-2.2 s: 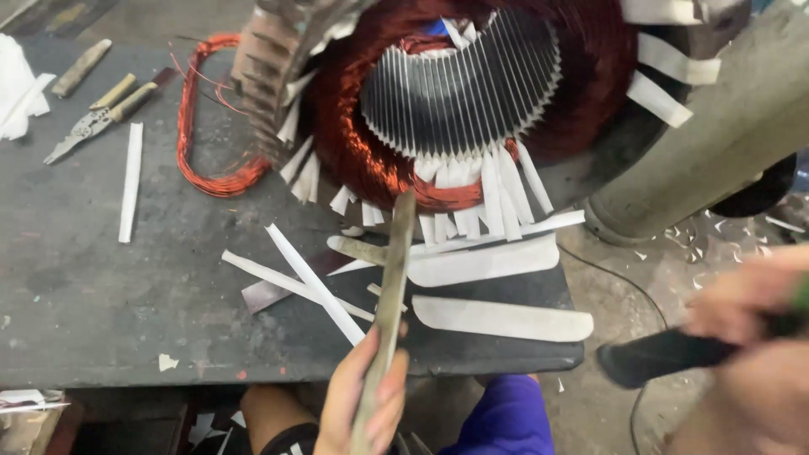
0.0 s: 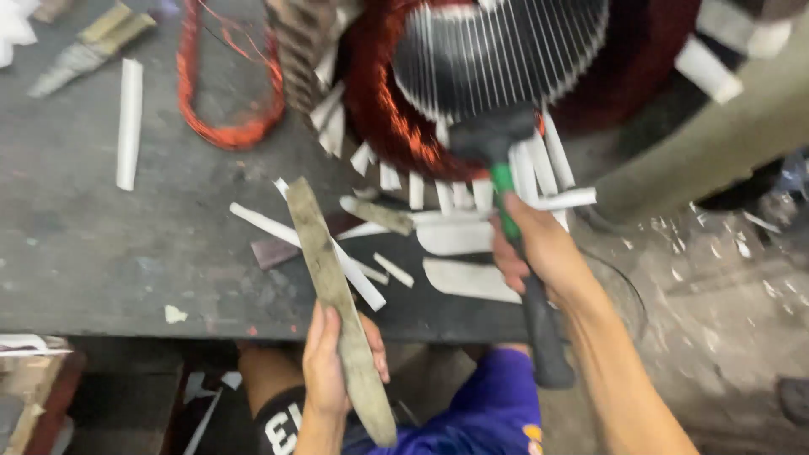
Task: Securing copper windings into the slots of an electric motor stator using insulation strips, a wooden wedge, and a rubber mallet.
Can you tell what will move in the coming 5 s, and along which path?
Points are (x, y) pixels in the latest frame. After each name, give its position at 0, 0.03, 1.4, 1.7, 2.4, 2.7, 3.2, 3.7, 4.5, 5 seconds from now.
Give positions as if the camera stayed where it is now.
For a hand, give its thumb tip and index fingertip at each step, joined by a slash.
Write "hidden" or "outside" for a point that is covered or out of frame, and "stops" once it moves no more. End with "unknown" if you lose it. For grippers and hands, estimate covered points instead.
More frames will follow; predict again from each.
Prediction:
black rubber mallet with green handle: (512, 221) (526, 219) (782, 290) (523, 215) (539, 218) (738, 241) (542, 219) (602, 200) (599, 192) (567, 280)
long flat wooden wedge: (339, 310) (343, 310) (343, 309) (339, 307) (293, 301) (297, 258) (303, 250) stops
left hand: (332, 302)/(349, 286) (333, 304)/(350, 286) (338, 303)/(357, 293) (338, 300)/(355, 301) (295, 277)/(263, 249) (278, 236)/(272, 234) (274, 231)/(273, 245) (370, 229)/(375, 227) (480, 203)/(474, 151) (473, 215)/(475, 152)
right hand: (502, 184)/(498, 224) (518, 189)/(512, 228) (663, 208)/(635, 216) (514, 217)/(527, 257) (527, 210)/(518, 235) (771, 214)/(687, 219) (547, 189)/(516, 223) (594, 197)/(578, 245) (596, 202)/(609, 204) (551, 285)/(565, 273)

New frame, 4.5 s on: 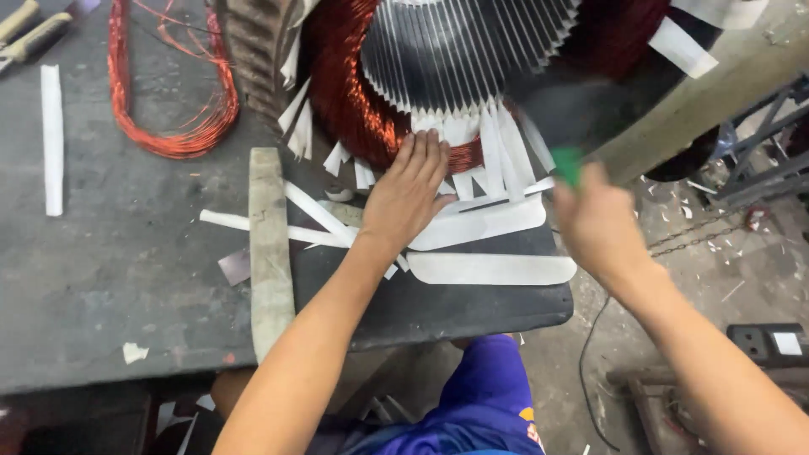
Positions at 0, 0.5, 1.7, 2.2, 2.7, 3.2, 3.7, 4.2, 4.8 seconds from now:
black rubber mallet with green handle: (571, 177) (543, 265) (520, 266) (521, 267) (519, 259) (593, 260) (581, 208) (524, 219) (665, 192)
long flat wooden wedge: (271, 257) (271, 257) (271, 257) (271, 257) (266, 263) (449, 314) (448, 241) (440, 284) (443, 249)
left hand: (454, 196)/(444, 143) (449, 210)/(445, 144) (487, 169)/(452, 142) (446, 178)/(437, 173) (280, 241)/(240, 245) (455, 275)/(456, 234) (446, 190)/(451, 186) (432, 199)/(445, 210) (437, 192)/(442, 197)
right hand: (570, 187)/(582, 188) (532, 274)/(544, 260) (535, 250)/(534, 256) (537, 251)/(535, 261) (511, 271)/(512, 252) (613, 259)/(576, 254) (603, 197)/(579, 192) (529, 187)/(510, 201) (673, 183)/(654, 196)

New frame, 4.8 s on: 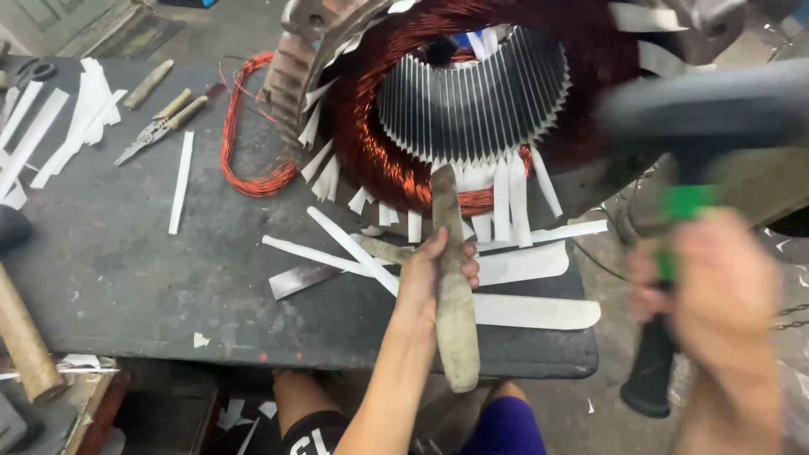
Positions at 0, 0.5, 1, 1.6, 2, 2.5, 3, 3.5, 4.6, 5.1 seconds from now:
black rubber mallet with green handle: (680, 234) (588, 267) (572, 293) (522, 266) (563, 316) (518, 301) stops
long flat wooden wedge: (453, 278) (441, 304) (217, 303) (235, 279) stops
left hand: (449, 226)/(455, 230) (440, 251)/(458, 266) (207, 269)/(223, 291) (202, 247)/(198, 254) (394, 260)/(419, 227) (470, 214)/(463, 184) stops
right hand: (672, 223)/(655, 237) (586, 260)/(575, 281) (563, 303)/(561, 254) (505, 258)/(517, 207) (545, 326)/(539, 280) (495, 228)/(489, 222) (475, 201)/(473, 188) (473, 211)/(470, 182) (472, 209)/(467, 188) (472, 209)/(466, 190)

